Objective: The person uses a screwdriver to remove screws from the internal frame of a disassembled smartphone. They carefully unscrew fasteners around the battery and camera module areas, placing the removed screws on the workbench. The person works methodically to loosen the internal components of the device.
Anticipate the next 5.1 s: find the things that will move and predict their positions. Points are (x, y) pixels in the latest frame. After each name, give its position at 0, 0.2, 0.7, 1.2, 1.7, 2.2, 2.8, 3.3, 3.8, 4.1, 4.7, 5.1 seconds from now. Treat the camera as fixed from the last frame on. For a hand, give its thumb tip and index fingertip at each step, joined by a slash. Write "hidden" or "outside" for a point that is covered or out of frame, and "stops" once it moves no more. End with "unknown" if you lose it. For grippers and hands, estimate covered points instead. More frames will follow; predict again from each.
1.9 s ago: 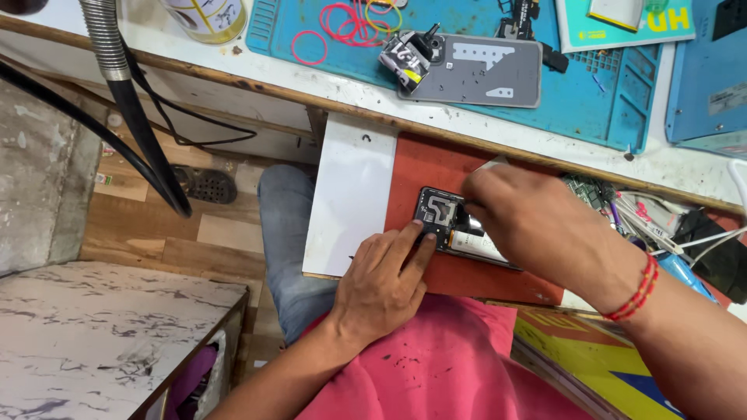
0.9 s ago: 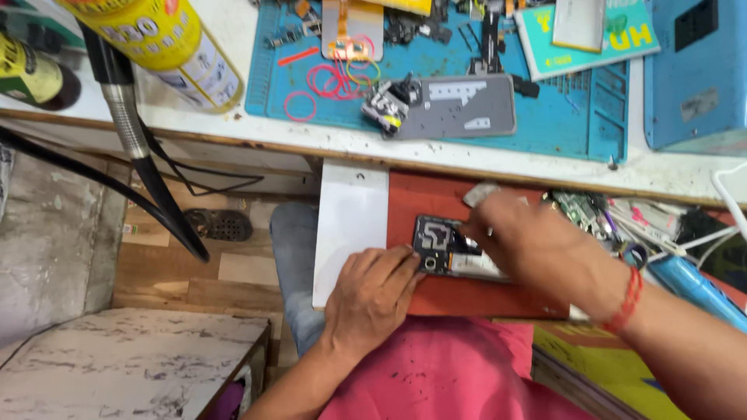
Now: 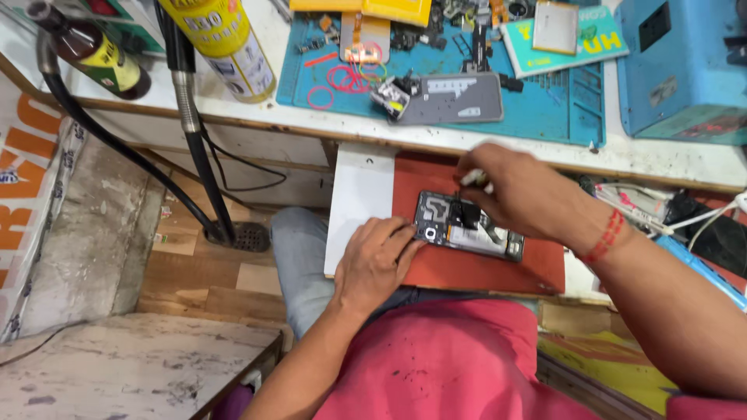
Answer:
black and yellow-green precision screwdriver: (476, 183) (473, 183) (474, 182) (492, 135) (511, 86) (500, 99) (497, 201) (498, 205) (497, 205) (496, 207) (472, 216) (471, 220)
opened smartphone with exposed internals: (469, 226) (468, 227) (463, 227) (465, 217) (475, 219) (474, 219) (470, 212) (470, 212) (470, 212) (470, 212) (463, 212) (461, 212)
left hand: (420, 244)/(413, 229) (420, 245)/(413, 230) (416, 244)/(411, 230) (420, 238)/(409, 224) (426, 237)/(412, 229) (425, 236)/(412, 225) (439, 218)/(436, 210) (434, 218)/(434, 207) (434, 220)/(433, 209) (434, 224)/(435, 209) (416, 245)/(415, 225) (416, 236)/(416, 225)
right hand: (469, 195)/(466, 176) (469, 195)/(466, 178) (460, 192)/(471, 172) (463, 201)/(468, 186) (509, 88)/(539, 67) (500, 98)/(525, 81) (510, 204)/(532, 182) (512, 210)/(530, 187) (510, 209)/(527, 189) (503, 211)/(521, 190) (472, 217)/(486, 205) (476, 217)/(486, 206)

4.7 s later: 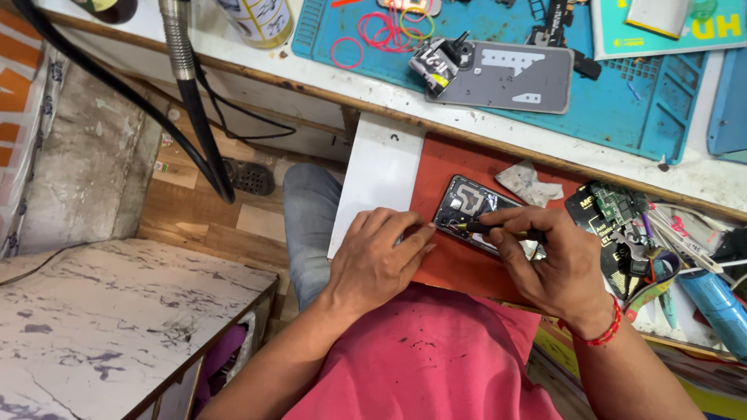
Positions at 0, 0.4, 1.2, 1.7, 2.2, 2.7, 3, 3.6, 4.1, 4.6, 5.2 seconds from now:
black and yellow-green precision screwdriver: (500, 230) (498, 231) (498, 234) (486, 228) (479, 230) hidden hidden hidden hidden hidden (522, 191)
right hand: (500, 230)/(520, 222) (504, 229)/(519, 219) (502, 234)/(522, 222) (490, 227)/(510, 222) (476, 232)/(495, 226) (449, 241)/(457, 222) (455, 234)/(457, 213) (428, 256)/(444, 223) (449, 234)/(461, 210) (446, 233)/(461, 213) (499, 191)/(517, 180)

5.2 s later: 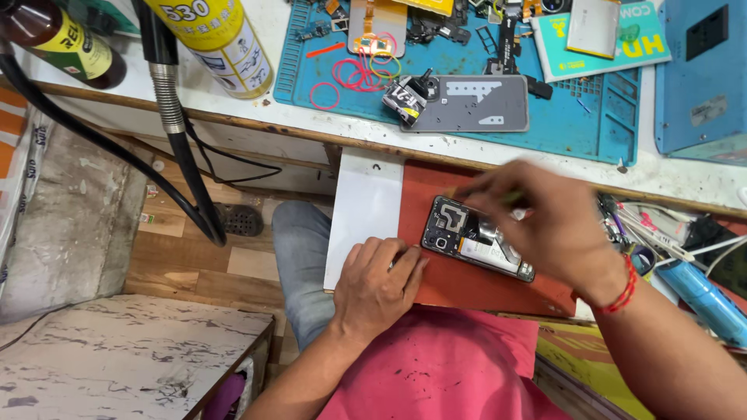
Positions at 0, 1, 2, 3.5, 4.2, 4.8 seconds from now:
black and yellow-green precision screwdriver: (500, 199) (503, 138) (476, 218) (498, 235) (491, 238) (523, 226)
left hand: (422, 261)/(418, 249) (422, 257)/(415, 239) (413, 237)/(419, 230) (434, 249)/(427, 248) (431, 251)/(427, 248) (440, 254)/(426, 235)
right hand: (479, 202)/(493, 191) (504, 143)/(526, 140) (489, 224)/(509, 215) (491, 241)/(544, 229) (484, 243)/(537, 229) (516, 226)/(575, 226)

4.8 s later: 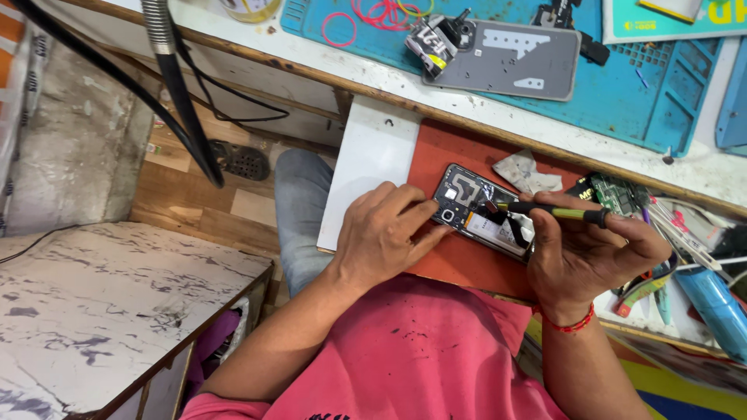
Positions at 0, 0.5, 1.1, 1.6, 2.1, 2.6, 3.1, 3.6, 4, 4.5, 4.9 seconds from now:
black and yellow-green precision screwdriver: (544, 211) (529, 213) (533, 212) (526, 209) (524, 210) (517, 222) (534, 213) (527, 214) (515, 212) hidden hidden
left hand: (446, 230)/(433, 208) (451, 230)/(438, 204) (452, 231)/(442, 199) (458, 234)/(454, 219) (455, 231)/(449, 225) (450, 227)/(445, 220) (453, 227)/(448, 212) (451, 227)/(447, 212) (453, 226)/(446, 205) stops
right hand: (536, 211)/(605, 219) (522, 215)/(580, 217) (529, 213)/(589, 215) (529, 205)/(581, 203) (524, 211)/(577, 209) (513, 226)/(573, 221) (526, 214)/(584, 221) (521, 216)/(578, 221) (497, 214)/(521, 199) (509, 208)/(512, 185) (497, 203)/(499, 182)

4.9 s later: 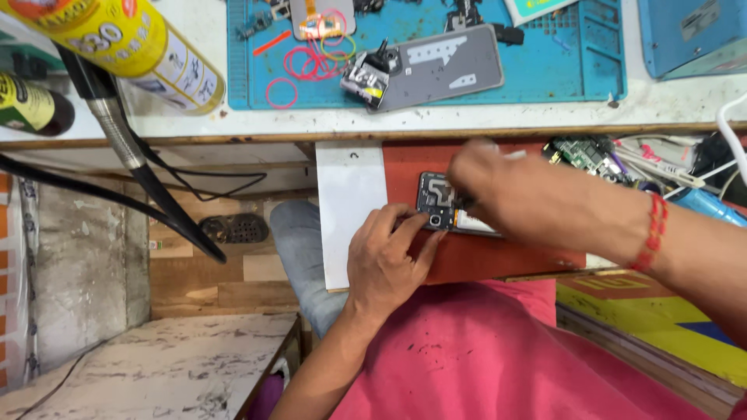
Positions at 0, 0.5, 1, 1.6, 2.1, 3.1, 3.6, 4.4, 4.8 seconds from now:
black and yellow-green precision screwdriver: hidden hidden hidden (493, 180) (461, 101) (509, 201) (481, 220) (510, 202) (484, 217)
left hand: (440, 233)/(425, 218) (442, 238)/(428, 221) (439, 237)/(424, 222) (435, 238)/(421, 223) (434, 239)/(419, 223) (400, 218)/(393, 204) (425, 230)/(417, 209) (423, 233)/(417, 228) (422, 230)/(414, 226)
right hand: (470, 202)/(466, 182) (466, 202)/(470, 173) (456, 205)/(470, 171) (481, 189)/(490, 163) (454, 108)/(484, 88) (505, 205)/(538, 191) (482, 225)/(509, 206) (513, 205)/(532, 188) (493, 220)/(510, 219)

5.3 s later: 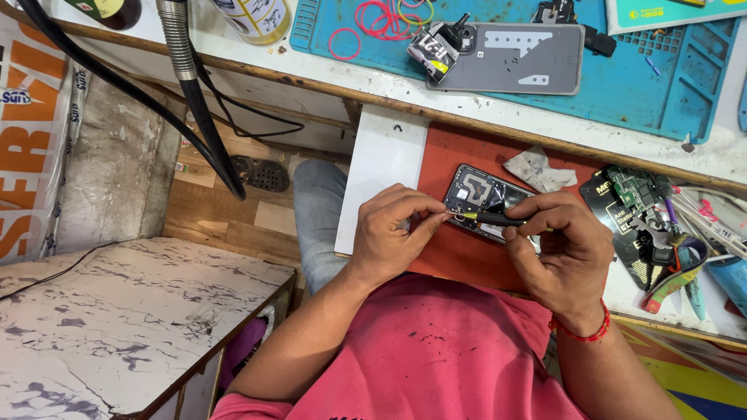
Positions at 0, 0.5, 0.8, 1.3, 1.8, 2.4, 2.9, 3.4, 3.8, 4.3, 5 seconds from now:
black and yellow-green precision screwdriver: (511, 222) (512, 222) (515, 221) (535, 226) (521, 223) (520, 230) (518, 229) (620, 238) (645, 242) (636, 238) hidden
left hand: (447, 214)/(443, 210) (449, 218)/(443, 210) (452, 218)/(443, 209) (456, 218)/(454, 208) (457, 223)/(456, 210) (453, 226)/(455, 219) (456, 224)/(455, 216) (459, 222)/(452, 212) (460, 220)/(451, 215) stops
right hand: (509, 230)/(524, 230) (510, 230)/(525, 231) (516, 229)/(532, 230) (547, 231)/(564, 232) (530, 229)/(546, 228) (525, 242)/(536, 241) (518, 237)/(534, 235) (619, 244)/(639, 243) (639, 249)/(660, 250) (631, 243)/(650, 245) (602, 223)/(612, 213)

